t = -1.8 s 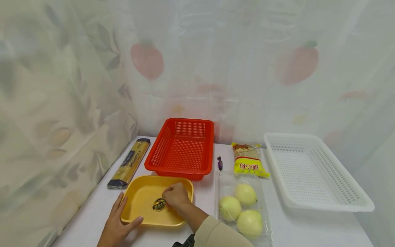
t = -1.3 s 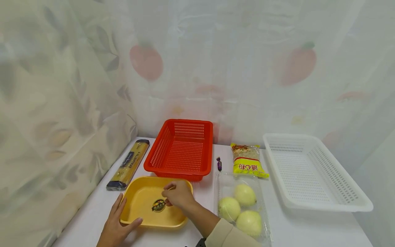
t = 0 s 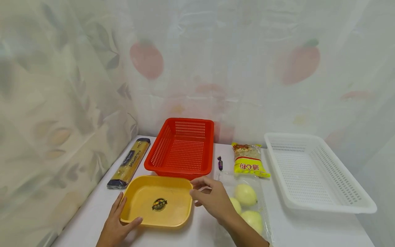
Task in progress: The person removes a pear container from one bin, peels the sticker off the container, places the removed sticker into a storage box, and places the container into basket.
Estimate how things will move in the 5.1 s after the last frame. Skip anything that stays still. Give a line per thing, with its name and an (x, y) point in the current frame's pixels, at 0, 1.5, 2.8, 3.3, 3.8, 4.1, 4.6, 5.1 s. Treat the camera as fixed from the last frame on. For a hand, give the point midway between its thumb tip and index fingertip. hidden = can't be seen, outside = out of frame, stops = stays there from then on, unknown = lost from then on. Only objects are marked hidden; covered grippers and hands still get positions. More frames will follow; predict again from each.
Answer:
right hand: (185, 189) (236, 199) (260, 199) (253, 201) stops

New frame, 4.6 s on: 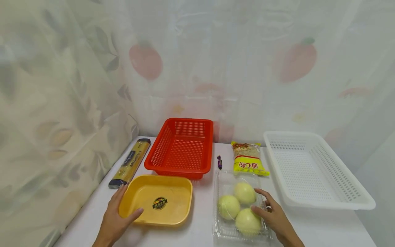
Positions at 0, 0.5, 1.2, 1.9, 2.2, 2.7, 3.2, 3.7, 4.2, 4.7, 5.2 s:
clear plastic container of pears: (241, 207) (241, 207) (241, 207) (241, 207) (241, 207) (241, 207) (241, 206) (241, 207) (241, 206) (240, 201) (235, 192)
left hand: (129, 196) (139, 192) (165, 190) (202, 197) (211, 200) (218, 200) (223, 201) (225, 202) (224, 201) (224, 195) (219, 185)
right hand: (249, 198) (249, 198) (250, 199) (250, 199) (250, 198) (250, 198) (250, 198) (250, 199) (249, 199) (250, 193) (244, 186)

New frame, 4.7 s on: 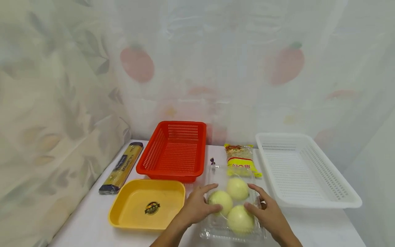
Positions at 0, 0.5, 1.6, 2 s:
clear plastic container of pears: (233, 203) (228, 194) (203, 166) (194, 155)
left hand: (217, 197) (211, 187) (187, 158) (179, 147)
right hand: (242, 195) (237, 188) (211, 158) (201, 147)

